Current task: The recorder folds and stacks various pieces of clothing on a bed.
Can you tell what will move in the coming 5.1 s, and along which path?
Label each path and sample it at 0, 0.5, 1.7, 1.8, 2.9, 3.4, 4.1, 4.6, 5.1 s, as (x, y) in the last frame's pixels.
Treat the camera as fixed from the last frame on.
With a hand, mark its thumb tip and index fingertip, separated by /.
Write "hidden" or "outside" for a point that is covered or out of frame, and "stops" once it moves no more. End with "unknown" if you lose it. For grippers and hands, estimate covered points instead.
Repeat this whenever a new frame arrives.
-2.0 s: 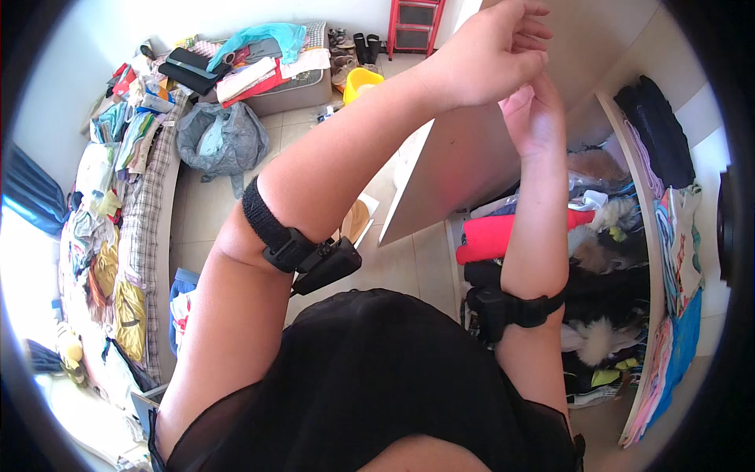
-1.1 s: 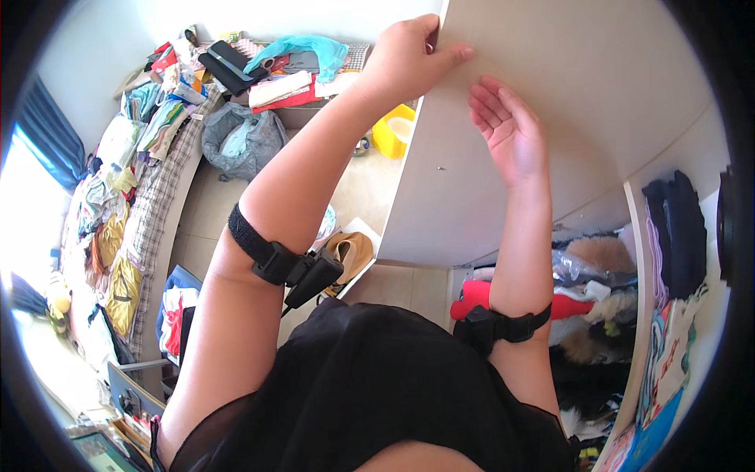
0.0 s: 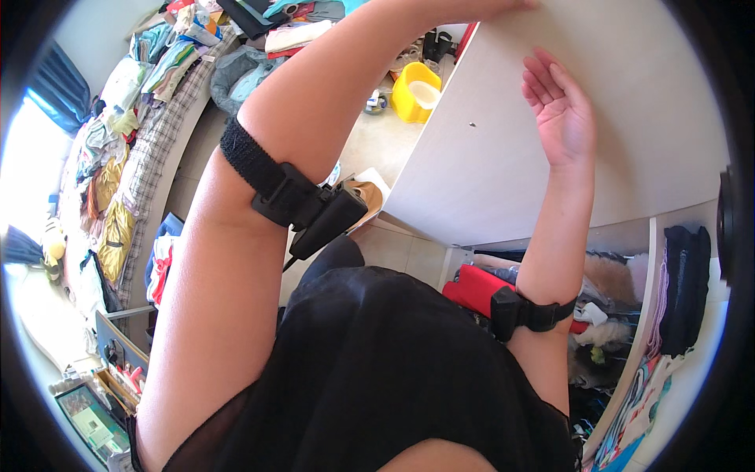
wooden wardrobe door: (554, 142) (555, 146) (518, 131) (517, 120) hidden hidden hidden hidden hidden
left hand: (537, 3)/outside (541, 2)/outside (525, 17)/(505, 3) (515, 25)/(500, 4) (145, 241)/(148, 239) (135, 221)/(138, 221) (95, 208)/(98, 208) (102, 196)/(106, 197) (105, 200)/(108, 200)
right hand: (558, 67)/(538, 53) (556, 67)/(536, 53) (444, 62)/(428, 55) (436, 57)/(421, 51) (137, 146)/(134, 148) (140, 104)/(138, 105) (136, 109)/(136, 109) (115, 131)/(120, 119) (112, 131)/(112, 116)

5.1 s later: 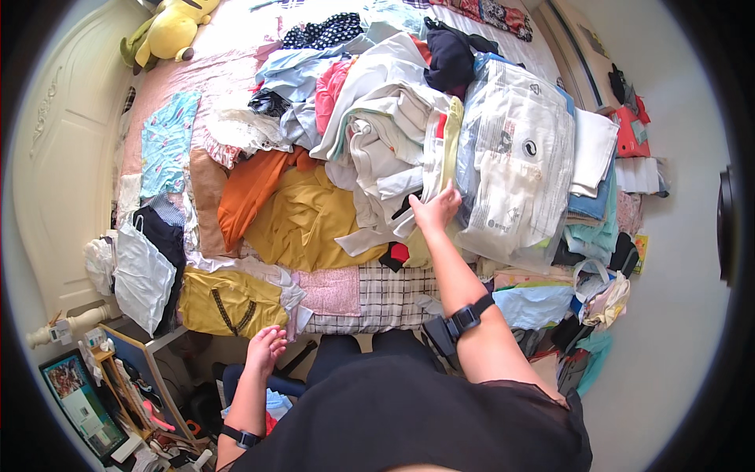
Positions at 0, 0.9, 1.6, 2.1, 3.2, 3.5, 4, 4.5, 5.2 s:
bundle of white clothes: (377, 92) (382, 103) (381, 139) (339, 217) (404, 178) (403, 174) (417, 181) (466, 175) (466, 175)
gray zombie print T-shirt: hidden hidden hidden hidden (327, 243) (322, 246) (320, 247) (308, 253) (308, 253)
left hand: (274, 332)/(277, 328) (262, 305)/(265, 303) (260, 292)/(264, 288) (272, 262)/(271, 255) (263, 313)/(266, 311) (265, 330)/(266, 327) (246, 320)/(248, 317) (211, 307)/(210, 305) (211, 300)/(208, 300)
right hand: (415, 196)/(451, 178) (369, 124)/(353, 111) (369, 163)/(373, 146) (329, 289)/(324, 287) (383, 220)/(393, 213) (378, 238)/(389, 215) (380, 252)/(394, 234) (263, 306)/(266, 312) (261, 295)/(265, 302)

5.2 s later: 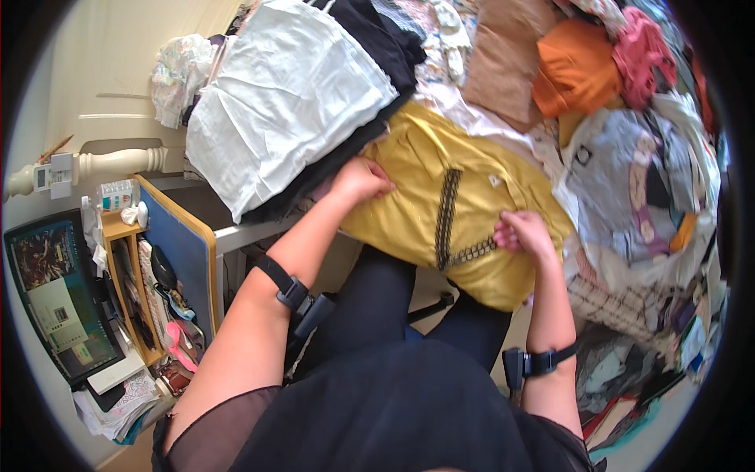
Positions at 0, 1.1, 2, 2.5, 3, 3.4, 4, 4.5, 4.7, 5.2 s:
stack of folded shirts with mustard top: (454, 206) (454, 208) (463, 203) (462, 213) (464, 213) (466, 209) (465, 211) (463, 206) (466, 207) (488, 238)
left hand: (393, 188)/(383, 187) (356, 221)/(385, 204) (352, 201)/(371, 184) (368, 215)/(375, 191) (375, 199)/(375, 184) (375, 201)/(374, 186) (373, 206)/(372, 189) (366, 201)/(373, 194) (362, 199)/(370, 194) (331, 184)/(339, 159)
right hand: (503, 213)/(498, 227) (502, 277)/(514, 269) (567, 227)/(562, 225) (536, 261)/(522, 261) (542, 274)/(517, 249) (545, 273)/(528, 258) (546, 298)/(521, 262) (527, 265)/(521, 255) (533, 266)/(528, 251) (609, 294)/(602, 254)

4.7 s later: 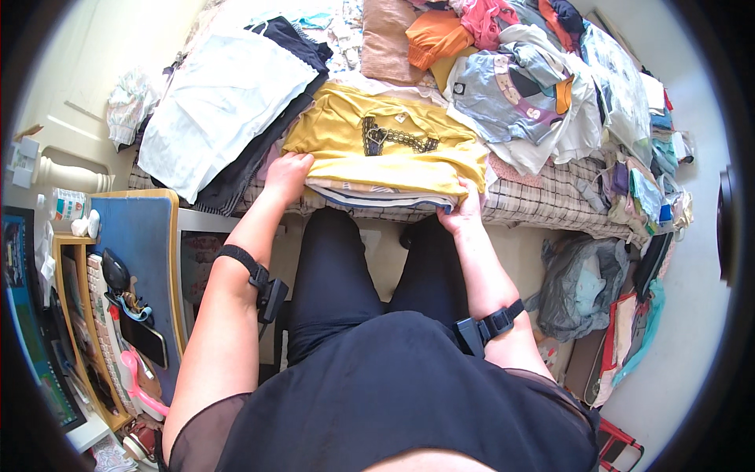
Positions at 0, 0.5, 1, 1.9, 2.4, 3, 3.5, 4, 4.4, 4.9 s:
stack of folded shirts with mustard top: (387, 145) (407, 113) (455, 80) (211, 16) (234, 88) (245, 92) stops
black lace necklace with heart pendant: (390, 138) (390, 138) (390, 138) (390, 138) (390, 138) (390, 138) (210, 43) (204, 22) (229, 34) (240, 30)
left hand: (301, 173)/(307, 165) (282, 130)/(287, 108) (223, 119)/(240, 61) (126, 109)/(127, 94) (200, 156)/(200, 149) (197, 95)/(188, 100) (205, 73)/(194, 81) (208, 58)/(209, 52) (225, 48)/(223, 44) (246, 58)/(247, 56)
right hand: (460, 177)/(452, 175) (513, 118)/(494, 107) (663, 100)/(642, 75) outside (320, 49)/(315, 55) (240, 91)/(239, 60) (227, 123)/(223, 100) (230, 119)/(226, 95) (282, 90)/(280, 88) (335, 85)/(330, 81)

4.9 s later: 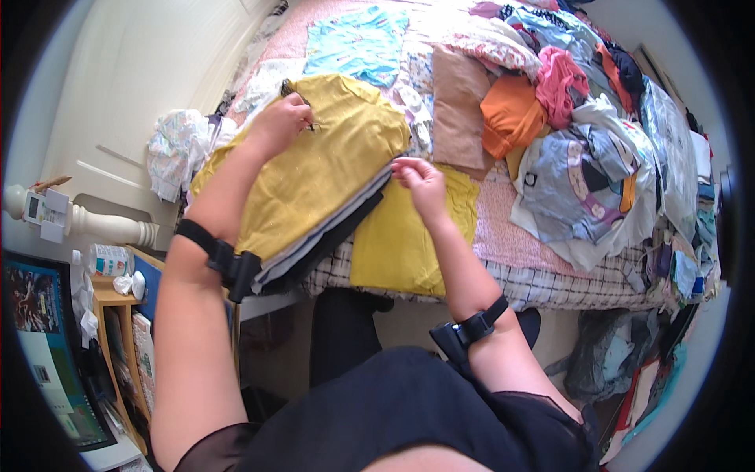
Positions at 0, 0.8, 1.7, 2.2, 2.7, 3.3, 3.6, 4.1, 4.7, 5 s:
black lace necklace with heart pendant: (297, 106) (295, 140) (295, 140) (287, 137) (284, 128) (273, 128) (275, 113) (277, 119) (277, 142) (274, 140)
folded bright yellow garment: (410, 234) (416, 222) (477, 232) (455, 242) stops
left hand: (304, 128)/(305, 125) (370, 252)/(368, 246) (411, 248)/(411, 237) (244, 145)/(247, 139) (226, 129)/(225, 128) (295, 138)/(284, 137) (274, 129)/(271, 126) (293, 118)/(284, 110) (287, 81)/(287, 78) (287, 82)/(272, 64)
right hand: (404, 170)/(398, 164) (439, 252)/(435, 247) (504, 269)/(497, 255) (501, 246)/(500, 243) (483, 259)/(492, 252) (483, 258)/(491, 252) (479, 255)/(488, 249) (481, 255)/(489, 248) (480, 266)/(491, 259) (478, 261)/(488, 255)

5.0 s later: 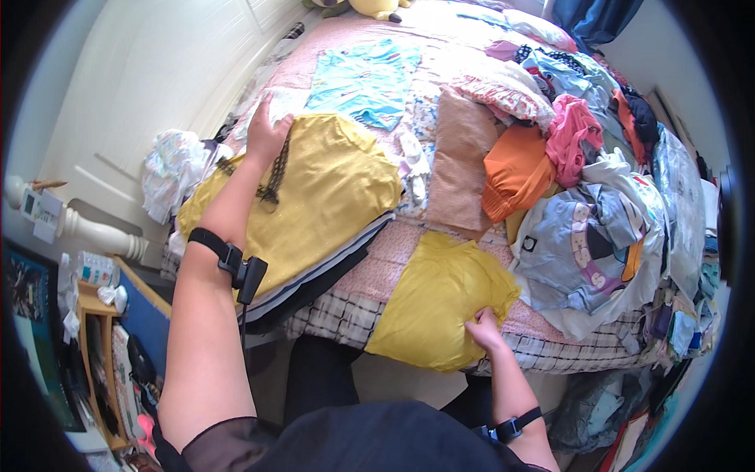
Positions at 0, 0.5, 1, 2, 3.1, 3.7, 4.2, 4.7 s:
gray zombie print T-shirt: (582, 248) (582, 248) (581, 252) (537, 435) (428, 432) (371, 440) (437, 429) (426, 391)
left hand: (288, 120)/(276, 98) (312, 191)/(294, 159) unknown
right hand: (467, 324)/(479, 318) (457, 310)/(462, 310) (588, 300)/(599, 301) unknown

